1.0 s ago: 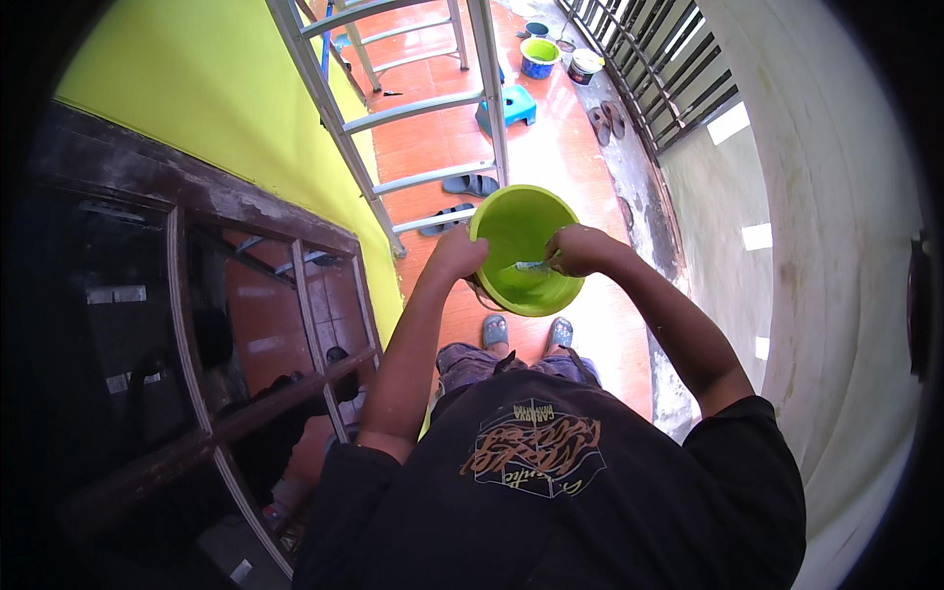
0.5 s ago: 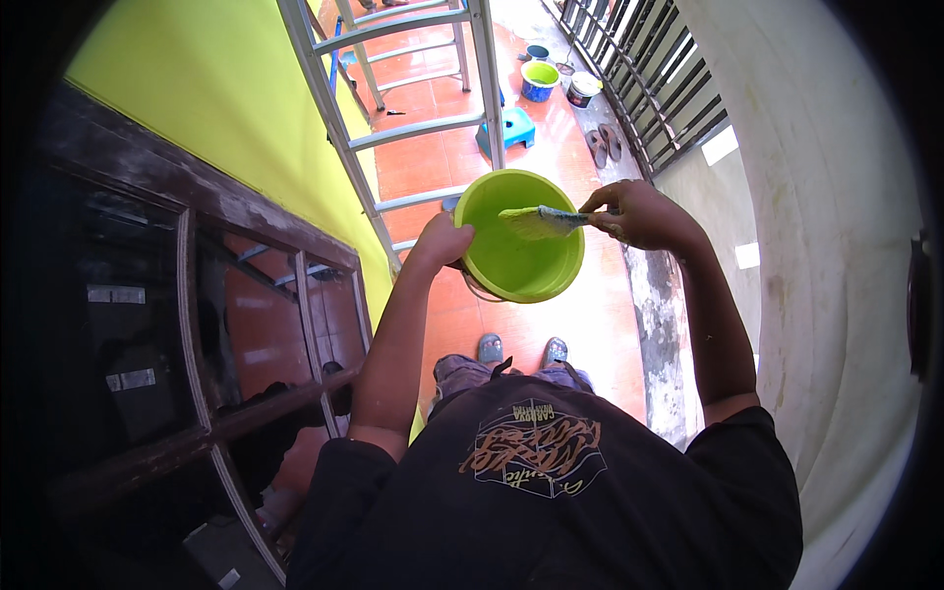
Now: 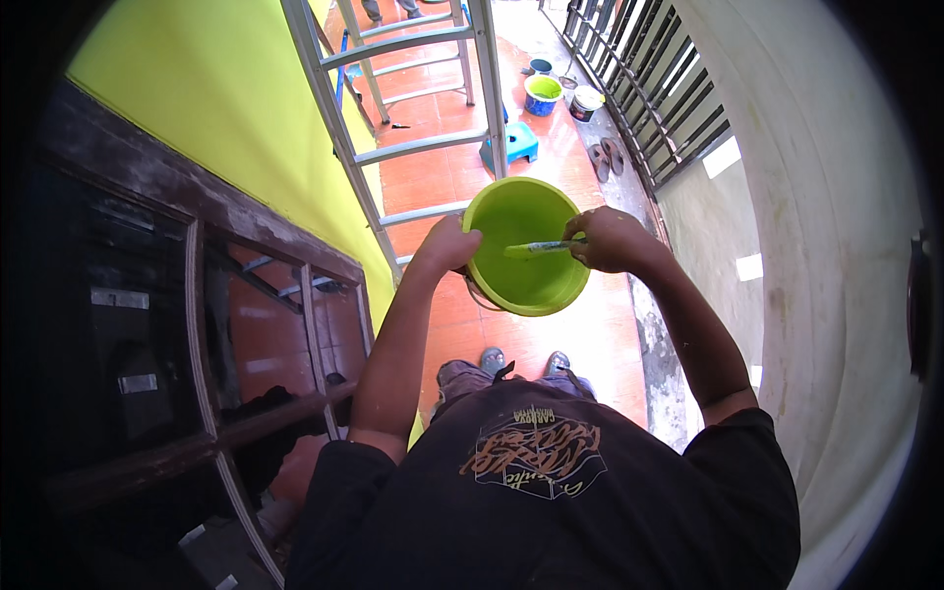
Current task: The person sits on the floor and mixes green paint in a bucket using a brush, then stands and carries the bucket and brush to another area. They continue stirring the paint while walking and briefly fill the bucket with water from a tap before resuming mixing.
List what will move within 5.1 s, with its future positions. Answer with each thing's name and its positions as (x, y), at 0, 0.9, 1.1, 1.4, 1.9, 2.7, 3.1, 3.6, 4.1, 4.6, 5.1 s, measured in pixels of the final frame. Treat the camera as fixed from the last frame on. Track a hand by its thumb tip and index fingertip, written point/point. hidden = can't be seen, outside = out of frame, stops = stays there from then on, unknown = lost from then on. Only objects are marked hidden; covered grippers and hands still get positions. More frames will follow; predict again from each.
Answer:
bucket coated with green paint: (525, 246) (513, 284) (520, 281) (532, 267) (556, 241) (567, 211) (563, 206) (558, 206) (565, 208) (572, 225) (571, 240)
paintbrush: (546, 246) (503, 275) (506, 260) (522, 266) (539, 222) (585, 236) (604, 214) (593, 201) (589, 230) (598, 245) (598, 251)
left hand: (475, 234)/(478, 227) (467, 269)/(465, 264) (468, 264)/(468, 256) (481, 252)/(477, 246) (516, 232)/(504, 232) (538, 209)/(515, 196) (532, 208)/(510, 195) (526, 215)/(510, 216) (532, 224)/(516, 215) (546, 247)/(528, 238) (549, 263)/(527, 249)
right hand: (579, 251)/(573, 240) (532, 275)/(528, 273) (531, 263)/(524, 254) (537, 274)/(528, 267) (559, 223)/(550, 220) (605, 228)/(600, 229) (622, 210)/(614, 209) (612, 201)/(609, 200) (610, 224)/(610, 233) (614, 245)/(619, 252) (615, 258)/(615, 261)

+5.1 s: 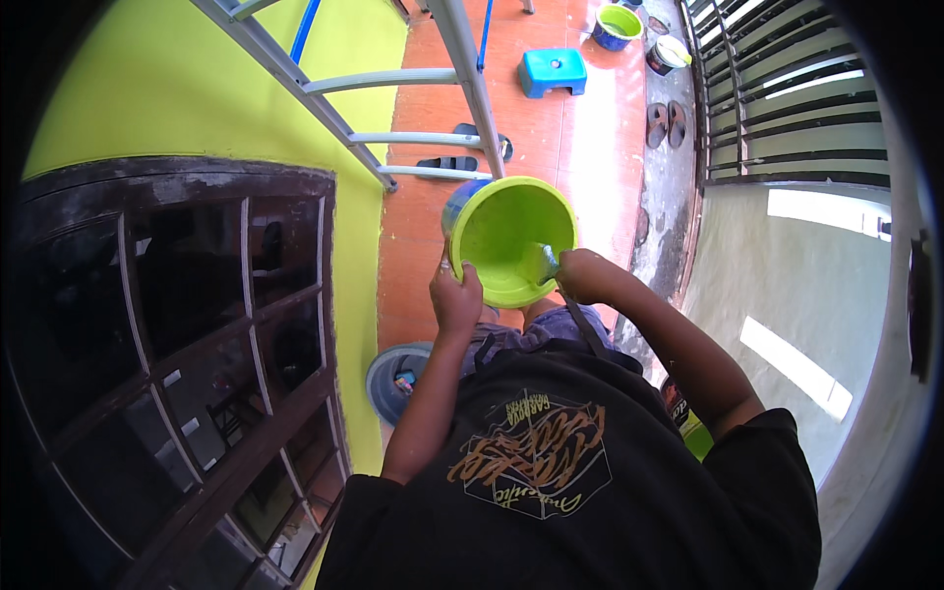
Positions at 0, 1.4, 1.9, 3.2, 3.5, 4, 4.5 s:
bucket coated with green paint: (510, 242) (439, 239) (405, 235) (420, 240) (416, 236) (416, 238) (434, 234)
paintbrush: (546, 263) (472, 220) (393, 252) (421, 209) (395, 245) (437, 213) (446, 203)
left hand: (466, 264)/(451, 237) (398, 248)/(393, 235) (359, 229)/(363, 217) (381, 219)/(385, 208) (375, 220)/(378, 208) (379, 218)/(382, 210) (397, 208)/(400, 197)
right hand: (561, 281)/(563, 282) (497, 246)/(498, 230) (417, 266)/(418, 255) (419, 227)/(427, 214) (415, 256)/(420, 248) (434, 230)/(440, 219) (444, 220)/(451, 209)

